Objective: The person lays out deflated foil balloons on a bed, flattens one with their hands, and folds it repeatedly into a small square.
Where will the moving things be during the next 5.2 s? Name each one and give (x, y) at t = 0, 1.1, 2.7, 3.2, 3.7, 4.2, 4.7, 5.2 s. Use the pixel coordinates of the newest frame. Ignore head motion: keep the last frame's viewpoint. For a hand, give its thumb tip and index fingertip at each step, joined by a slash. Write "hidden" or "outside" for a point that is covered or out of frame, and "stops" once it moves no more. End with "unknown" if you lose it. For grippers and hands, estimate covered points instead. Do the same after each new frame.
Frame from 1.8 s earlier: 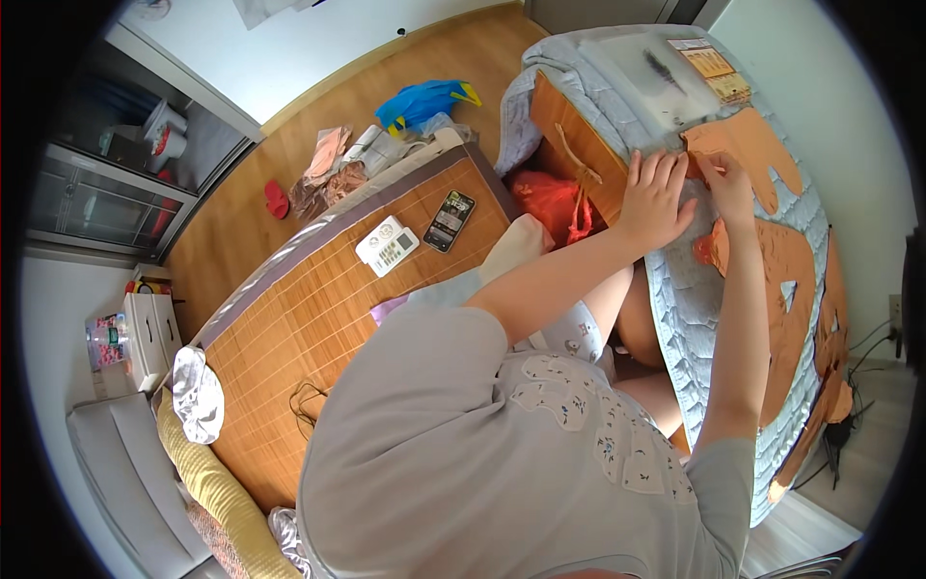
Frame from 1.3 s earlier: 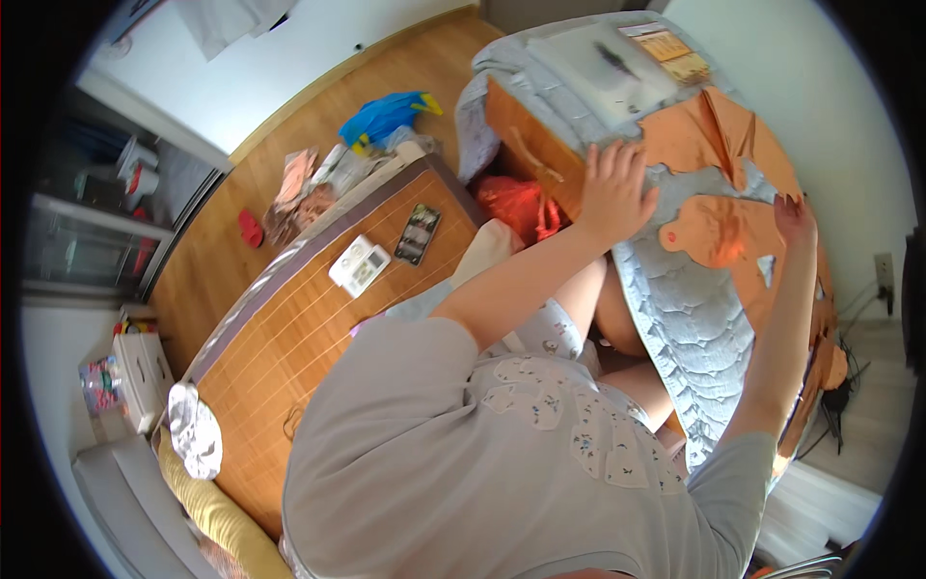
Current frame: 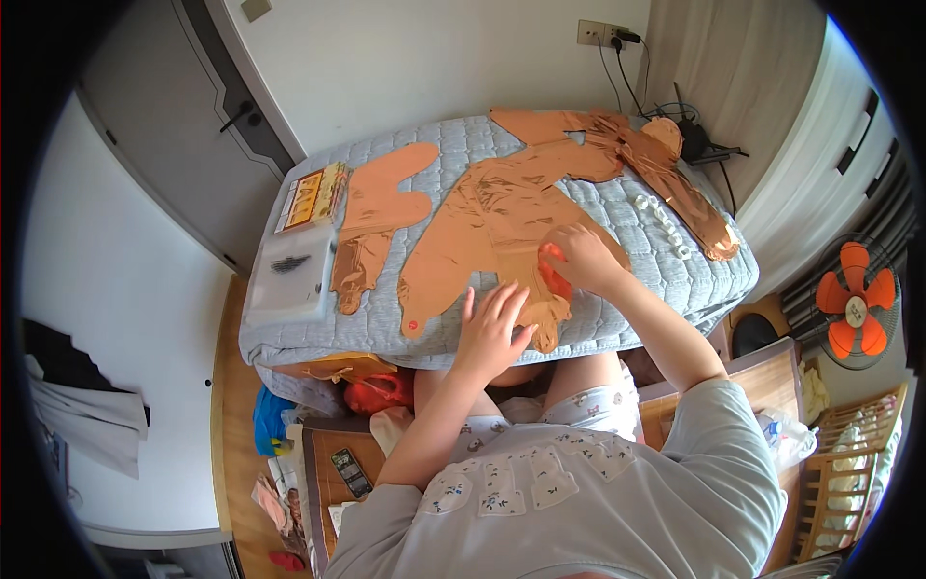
copper foil letter L balloon: (673, 188) (673, 188) (690, 202) (688, 198) (690, 171) (758, 117) (778, 176) (747, 150)
left hand: (530, 328)/(523, 288) (504, 293)/(491, 270) (705, 231)/(701, 231) (707, 229)/(704, 226) (713, 212)/(710, 200) (692, 240)/(681, 227) (694, 187)/(692, 177) (649, 197)/(646, 185)
right hand: (543, 258)/(545, 249) (687, 256)/(685, 245) (718, 239)/(716, 236) (719, 237)/(716, 234) (729, 180)/(729, 178) (818, 105)/(820, 99) (856, 117)/(854, 112) (840, 84)/(826, 69)

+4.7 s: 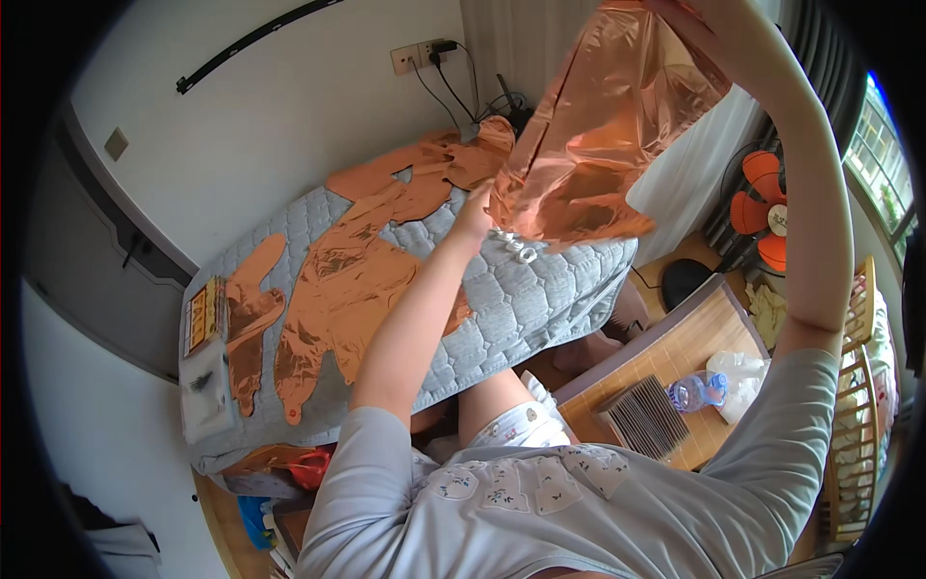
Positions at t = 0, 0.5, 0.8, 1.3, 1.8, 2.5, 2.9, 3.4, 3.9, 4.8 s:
copper foil letter L balloon: (593, 130) (522, 127) (483, 113) (431, 108) (415, 131) (384, 126) (343, 114) (332, 160) (306, 265) (265, 252)
left hand: (507, 185)/(511, 172) (447, 224)/(441, 213) (405, 205)/(403, 202) (383, 207)/(388, 210) (357, 214)/(361, 222) (314, 214)/(316, 212) (289, 181)/(289, 178) (270, 183)/(271, 174) (208, 166)/(213, 154) (183, 170)/(177, 155)
right hand: (653, 3)/outside outside outside outside outside (410, 3)/outside (361, 1)/outside (366, 108)/(360, 94) (379, 366)/(380, 353) (378, 329)/(372, 304)

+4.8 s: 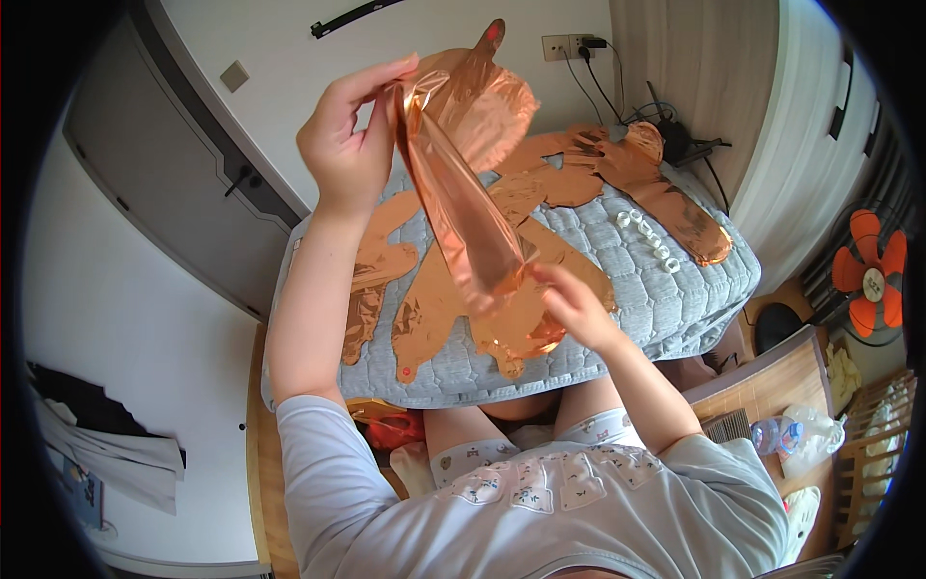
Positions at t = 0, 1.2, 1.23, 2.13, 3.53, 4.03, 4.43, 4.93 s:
copper foil letter L balloon: (456, 195) (489, 396) (489, 391) (407, 421) (383, 430) (411, 419) (537, 419) (508, 394)
copper foil letter L balloon: (485, 101) (715, 347) (726, 342) (778, 275) (646, 190) (670, 211) (670, 197) (670, 197)
left hand: (393, 83)/(396, 64) (413, 404)/(405, 410) (405, 406)/(397, 411) (313, 420)/(308, 420) (306, 457)/(307, 452) (363, 443)/(338, 442) (475, 457)/(461, 460) (465, 421)/(447, 426)
right hand: (536, 302)/(529, 276) (795, 328)/(793, 309) (812, 328)/(809, 307) (855, 212)/(837, 190) (640, 130)/(645, 105) (629, 185)/(636, 172) (570, 389)/(506, 321) (586, 393)/(557, 363)

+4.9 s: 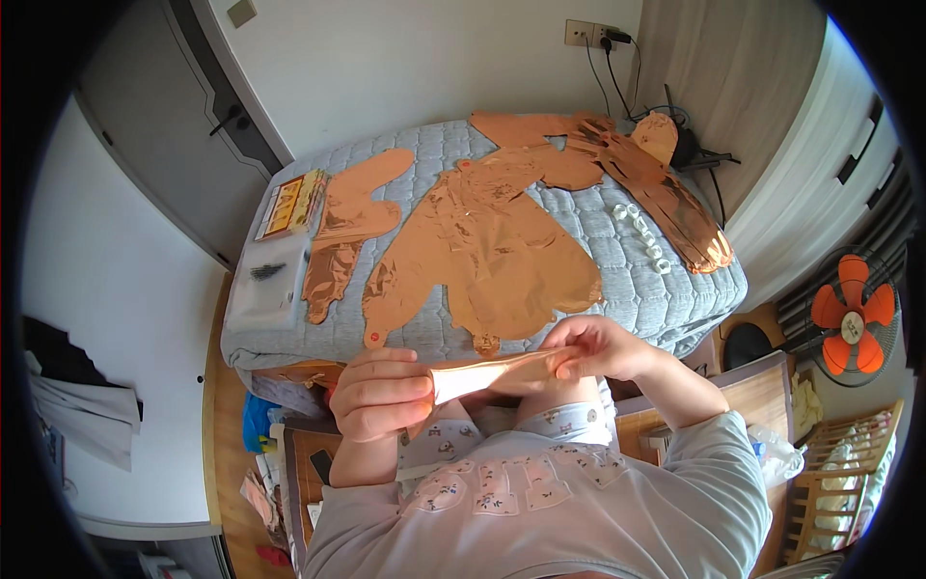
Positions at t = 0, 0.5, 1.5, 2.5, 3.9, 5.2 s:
copper foil letter L balloon: (485, 376) (468, 251) (489, 234) (486, 240) (488, 233) (482, 245)
left hand: (438, 402)/(418, 406) (402, 210)/(397, 197) (452, 218)/(432, 211) (449, 204)/(429, 188) (435, 189)/(437, 187) (435, 201)/(438, 197)
right hand: (565, 384)/(536, 348) (581, 187)/(568, 172) (529, 172)/(534, 159) (540, 160)/(541, 143) (552, 146)/(549, 139) (536, 174)/(543, 171)

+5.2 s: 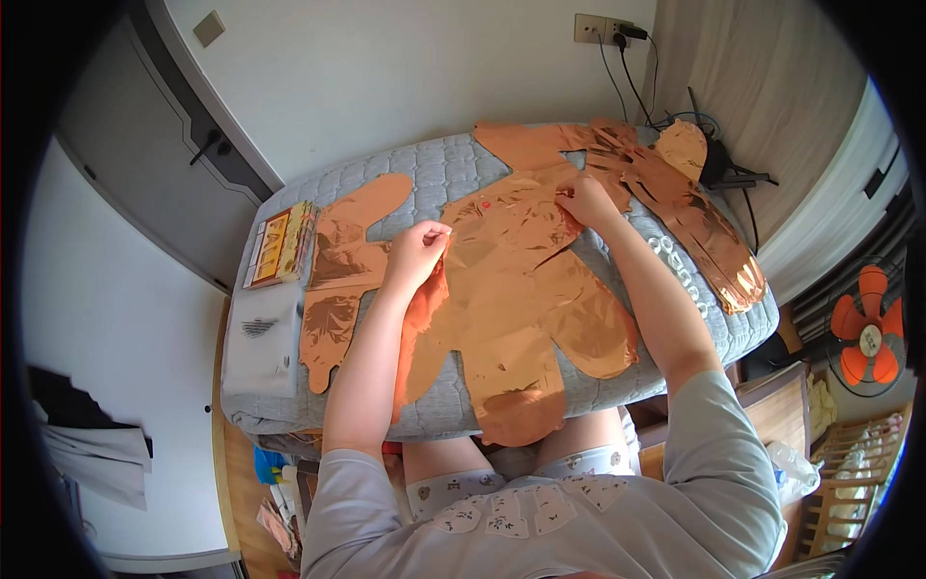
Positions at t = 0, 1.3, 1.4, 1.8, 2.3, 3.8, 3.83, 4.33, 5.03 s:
left hand: (444, 235)/(446, 229) (440, 234)/(445, 230) (440, 233)/(444, 229) (443, 234)/(445, 230) (441, 225)/(443, 218) (452, 235)/(450, 225) (452, 236)/(450, 226) (445, 218)/(439, 209) (369, 234)/(390, 223)
right hand: (557, 196)/(564, 192) (573, 179)/(572, 178) (573, 178)/(571, 176) (568, 180)/(569, 176) (547, 167)/(548, 162) (557, 164)/(559, 162) (557, 163)/(559, 162) (560, 263)/(558, 254) (565, 295)/(559, 280)

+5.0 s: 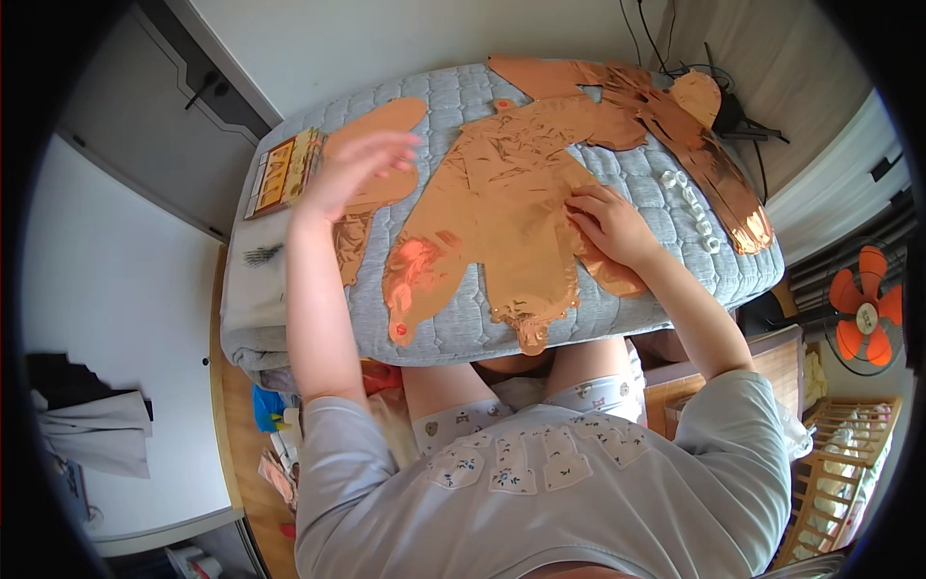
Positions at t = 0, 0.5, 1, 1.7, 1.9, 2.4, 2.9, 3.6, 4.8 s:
left hand: (381, 146)/(402, 138) (460, 259)/(446, 203) (460, 226)/(447, 180) unknown
right hand: (577, 217)/(570, 203) (570, 220)/(564, 201) (572, 224)/(564, 202) (577, 229)/(566, 203) (577, 228)/(567, 202) (564, 228)/(555, 214) (535, 224)/(528, 215) (561, 116)/(582, 98) (551, 96)/(572, 79)

